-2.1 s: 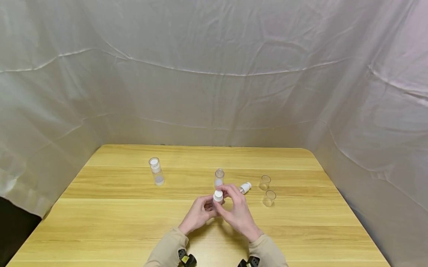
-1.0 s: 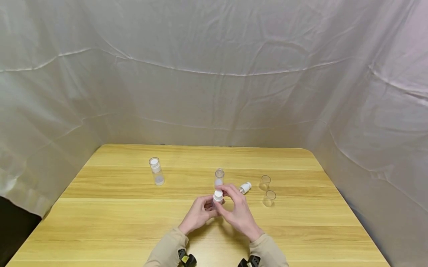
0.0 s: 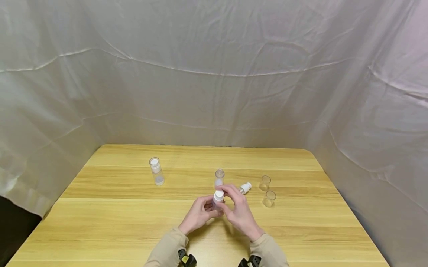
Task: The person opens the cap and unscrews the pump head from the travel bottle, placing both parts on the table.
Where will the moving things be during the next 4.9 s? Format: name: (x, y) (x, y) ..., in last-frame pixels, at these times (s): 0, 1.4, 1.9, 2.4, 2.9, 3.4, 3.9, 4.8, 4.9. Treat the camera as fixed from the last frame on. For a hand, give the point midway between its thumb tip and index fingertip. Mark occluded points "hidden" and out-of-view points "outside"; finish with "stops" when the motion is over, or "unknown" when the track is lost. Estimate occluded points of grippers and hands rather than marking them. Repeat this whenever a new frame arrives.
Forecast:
white pump head: (219, 196) (234, 191) (243, 196) (245, 198) (246, 198) (246, 198) stops
right hand: (217, 196) (236, 190) (243, 198) (247, 199) (247, 201) (247, 202) (247, 200) (250, 196) (249, 197)

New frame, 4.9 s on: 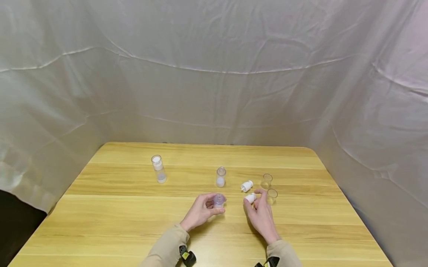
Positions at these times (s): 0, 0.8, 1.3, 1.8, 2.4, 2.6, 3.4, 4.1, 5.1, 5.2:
clear travel bottle body: (219, 202) (220, 194) (221, 189) stops
left hand: (226, 203) (226, 193) (225, 189) (226, 188) (224, 188) (223, 189) (215, 188) (198, 177) (157, 166) (157, 166)

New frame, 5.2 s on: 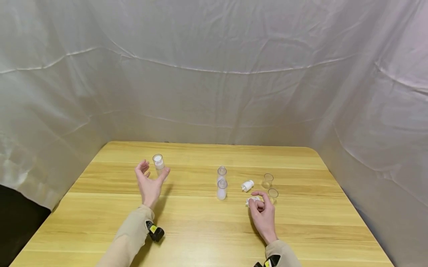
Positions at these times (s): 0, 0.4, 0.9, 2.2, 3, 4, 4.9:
clear travel bottle body: (160, 171) (160, 171) (161, 173) (162, 176) (188, 190) (218, 210) (218, 212)
white pump head: (158, 162) (158, 162) (158, 162) (160, 164) (186, 178) (219, 199) (220, 203)
clear plastic cap: (158, 159) (158, 159) (158, 160) (159, 162) (185, 175) (219, 198) (220, 202)
left hand: (158, 165) (163, 167) (166, 169) (170, 171) (193, 185) (226, 210) (227, 213)
right hand: (251, 198) (251, 198) (251, 198) (253, 197) (245, 192) (220, 195) (219, 203)

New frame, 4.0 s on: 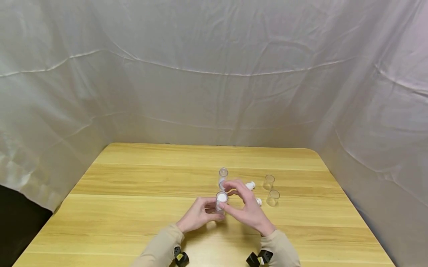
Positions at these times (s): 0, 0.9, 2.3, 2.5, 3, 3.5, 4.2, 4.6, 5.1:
clear plastic cap: (221, 199) (222, 202) (221, 202) (221, 202) (222, 199) (227, 193) (242, 193) (254, 194) (263, 199)
right hand: (222, 196) (221, 204) (221, 204) (221, 204) (222, 202) (226, 197) (240, 196) (251, 197) (261, 200)

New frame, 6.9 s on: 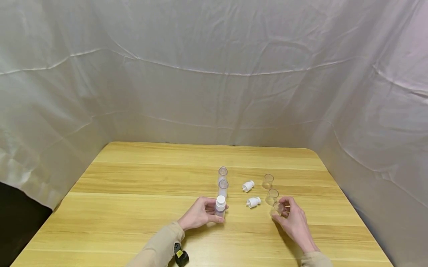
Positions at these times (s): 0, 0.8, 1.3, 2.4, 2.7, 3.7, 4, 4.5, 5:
right hand: (277, 209) (280, 215) (279, 217) (242, 204) (233, 201) (220, 204) stops

